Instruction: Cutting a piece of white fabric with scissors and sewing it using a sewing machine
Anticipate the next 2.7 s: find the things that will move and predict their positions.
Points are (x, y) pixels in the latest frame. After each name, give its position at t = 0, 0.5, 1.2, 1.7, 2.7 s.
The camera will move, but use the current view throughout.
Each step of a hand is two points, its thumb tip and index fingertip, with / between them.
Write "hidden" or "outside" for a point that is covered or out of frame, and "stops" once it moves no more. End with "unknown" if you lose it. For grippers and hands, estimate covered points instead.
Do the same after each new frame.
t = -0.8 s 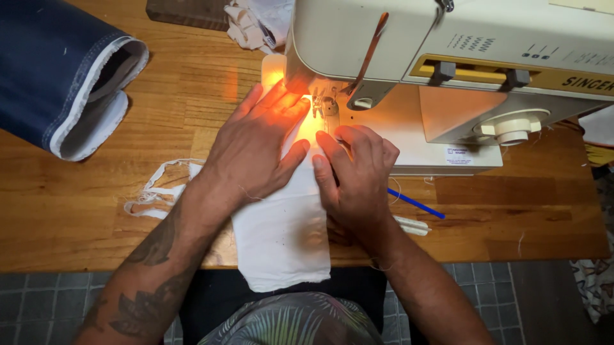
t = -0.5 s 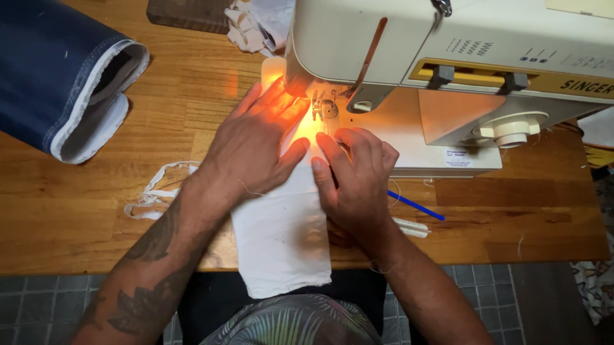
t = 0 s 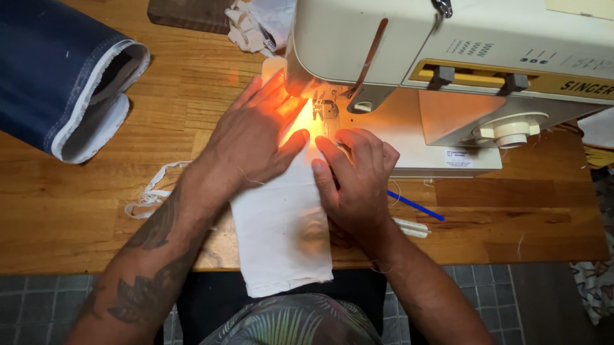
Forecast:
white fabric piece: (282, 203) (283, 199) (283, 191) (282, 181) (279, 169)
left hand: (305, 137)/(309, 89) (309, 143)/(304, 100) (307, 131)/(315, 83) (309, 121)/(314, 81) (304, 121)/(313, 84)

